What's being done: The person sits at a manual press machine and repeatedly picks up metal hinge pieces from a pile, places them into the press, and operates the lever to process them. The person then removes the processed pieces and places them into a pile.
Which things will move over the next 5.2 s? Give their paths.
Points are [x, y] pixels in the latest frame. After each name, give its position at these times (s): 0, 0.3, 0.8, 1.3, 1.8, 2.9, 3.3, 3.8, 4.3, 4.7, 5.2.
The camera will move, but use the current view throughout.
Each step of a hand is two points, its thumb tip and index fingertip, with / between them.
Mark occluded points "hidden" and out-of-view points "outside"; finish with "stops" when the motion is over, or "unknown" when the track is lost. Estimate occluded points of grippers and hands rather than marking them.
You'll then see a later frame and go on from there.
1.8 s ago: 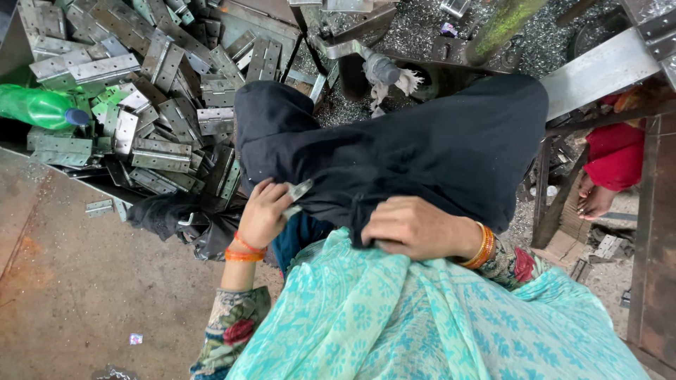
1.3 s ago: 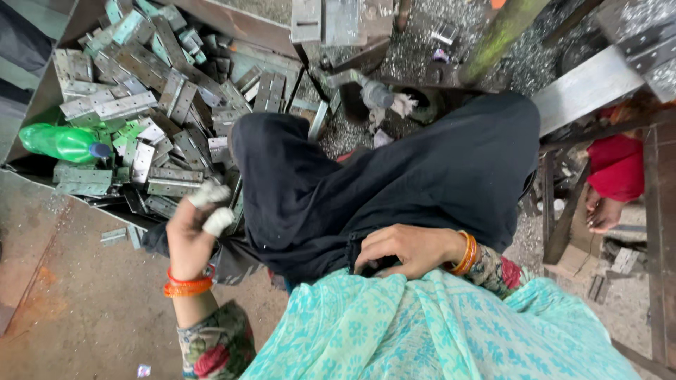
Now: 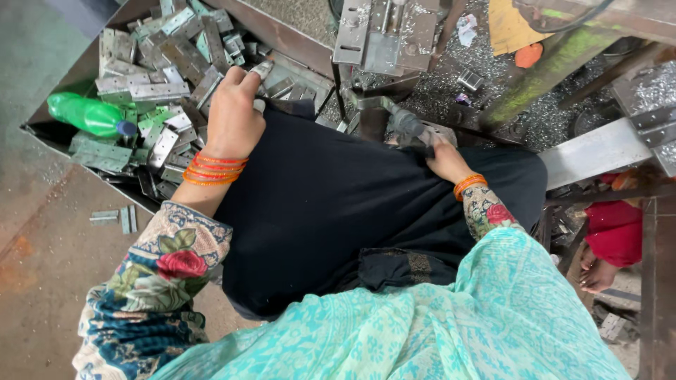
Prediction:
cloth-wrapped press lever: [405, 121] [405, 121] [405, 121] [405, 121] [381, 95] [397, 103] [402, 115] [405, 137] [402, 140] [396, 152] [395, 154]
steel butt hinge: hidden hidden hidden hidden [282, 107] [385, 55] [388, 49] [391, 42] [389, 35] [389, 39] [389, 32]
left hand: [247, 105]/[258, 84] [253, 100]/[263, 76] [272, 137]/[273, 132] [275, 150]/[268, 145] [295, 129]/[288, 115] [389, 105]/[399, 88] [374, 91]/[377, 79] [379, 80]/[377, 75] [380, 70]/[380, 66] [381, 70]/[382, 67] [382, 55]/[380, 54]
right hand: [426, 158]/[429, 142] [429, 164]/[427, 155] [429, 148]/[432, 131] [438, 140]/[437, 131] [394, 145]/[395, 120] [398, 147]/[396, 121] [402, 148]/[419, 124] [408, 170]/[422, 143] [406, 173]/[419, 144] [396, 184]/[409, 154] [398, 187]/[409, 154]

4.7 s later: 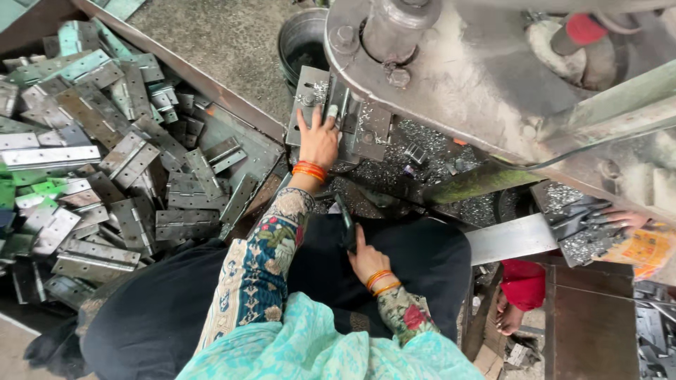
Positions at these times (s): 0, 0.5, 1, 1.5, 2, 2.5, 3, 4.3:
cloth-wrapped press lever: [349, 226] [347, 226] [359, 203] [356, 217] [348, 214] [343, 202] [342, 206] [339, 213]
steel butt hinge: [342, 108] [342, 100] [334, 124] [324, 153] [343, 133] [328, 127] [331, 118] [328, 92]
left hand: [334, 136]/[334, 131] [334, 121]/[332, 118] [335, 151]/[332, 146] [329, 160]/[327, 150] [308, 135]/[292, 116] [318, 159]/[319, 152] [328, 147]/[325, 138] [331, 125]/[326, 118]
right hand: [346, 251]/[358, 220] [347, 253]/[358, 220] [361, 221]/[371, 194] [363, 213]/[370, 195] [366, 152]/[370, 140] [343, 215]/[353, 188] [343, 226]/[354, 199] [339, 230]/[350, 206]

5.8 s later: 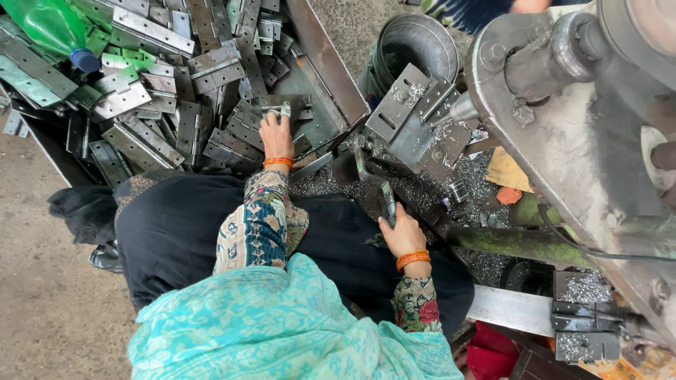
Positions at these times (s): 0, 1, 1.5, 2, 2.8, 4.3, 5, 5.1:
cloth-wrapped press lever: [388, 202] [395, 208] [387, 213] [388, 202] [380, 222] [379, 218] [388, 207] [391, 209]
steel butt hinge: [277, 110] [435, 128] [441, 117] [435, 127] [435, 113] [444, 105] [420, 148] [412, 156]
left hand: [283, 133]/[285, 112] [399, 176]/[402, 162] [404, 167]/[409, 149] [395, 158]/[396, 151] [410, 145]/[406, 138] [418, 132]/[416, 125] [388, 168]/[392, 158] [391, 163]/[399, 152]
right hand: [381, 218]/[400, 201] [382, 220]/[402, 205] [374, 230]/[399, 208] [382, 222]/[402, 204] [367, 233]/[391, 214] [370, 234]/[390, 218] [379, 220]/[396, 207] [387, 214]/[394, 205]

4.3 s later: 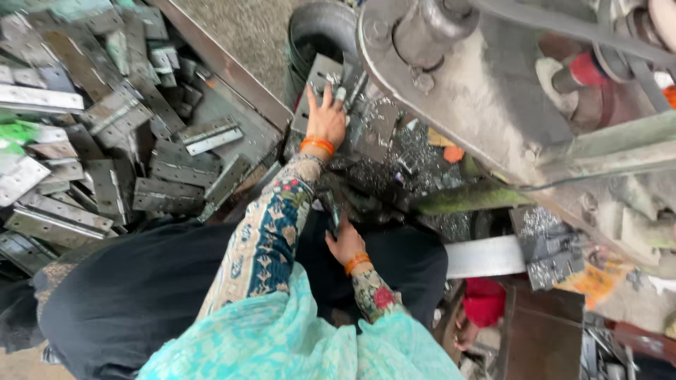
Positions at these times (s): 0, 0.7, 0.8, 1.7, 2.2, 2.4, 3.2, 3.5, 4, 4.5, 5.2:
cloth-wrapped press lever: [333, 214] [335, 203] [337, 204] [342, 210] [334, 218] [336, 209] [336, 205] [345, 205] [339, 206] [329, 217] [330, 202]
steel butt hinge: [354, 91] [337, 140] [330, 150] [337, 129] [347, 125] [342, 120] [351, 97] [354, 111] [352, 97] [351, 98] [348, 91]
left hand: [343, 121]/[340, 115] [322, 165]/[323, 154] [322, 160]/[326, 148] [325, 161]/[323, 149] [328, 153]/[330, 143] [329, 148]/[327, 141] [338, 123]/[339, 118] [335, 134]/[338, 128] [336, 131]/[338, 122] [339, 121]/[339, 110] [235, 168]/[228, 160]
right hand: [328, 233]/[344, 211] [329, 218]/[344, 200] [335, 210]/[341, 199] [334, 178]/[343, 152] [320, 236]/[340, 212] [331, 227]/[347, 204] [329, 222]/[345, 199] [336, 223]/[353, 200] [329, 226]/[347, 201] [324, 236]/[342, 213] [328, 220]/[345, 195]

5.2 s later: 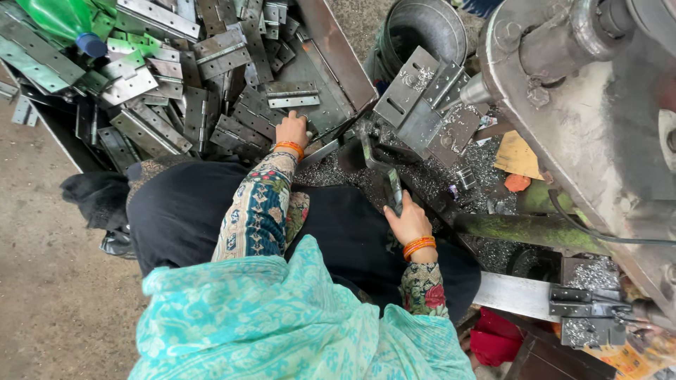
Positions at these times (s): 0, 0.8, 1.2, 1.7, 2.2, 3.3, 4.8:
cloth-wrapped press lever: [394, 190] [395, 191] [393, 192] [392, 191] [393, 190] [399, 189] [387, 205]
steel butt hinge: hidden hidden hidden hidden [313, 122] [429, 117] [435, 107]
left hand: [306, 134]/[302, 125] [317, 112]/[314, 93] [310, 127]/[312, 114] [313, 126]/[315, 118] [310, 125]/[313, 111] [405, 138]/[406, 127] [410, 133]/[411, 127]
right hand: [385, 207]/[407, 189] [388, 211]/[410, 191] [387, 212]/[408, 190] [386, 211]/[408, 190] [387, 211]/[409, 190] [384, 211]/[407, 190] [372, 224]/[396, 205]

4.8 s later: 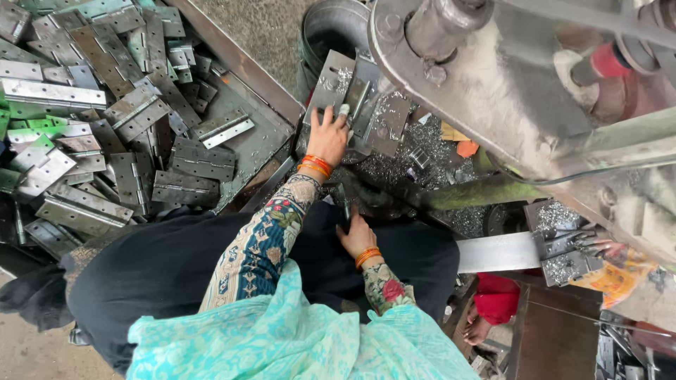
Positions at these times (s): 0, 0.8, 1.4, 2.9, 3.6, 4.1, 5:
steel butt hinge: [358, 106] [362, 93] [360, 90] [347, 123] [354, 119] [362, 110] [361, 100]
left hand: [344, 136]/[343, 130] [351, 128]/[349, 121] [350, 126]/[348, 116] [336, 157]/[336, 138] [343, 147]/[340, 141] [345, 138]/[347, 128] [342, 138]/[344, 131]
right hand: [337, 231]/[354, 206] [345, 218]/[360, 196] [338, 226]/[352, 205] [344, 164]/[343, 144] [344, 224]/[359, 196] [342, 225]/[358, 201] [337, 228]/[354, 202]

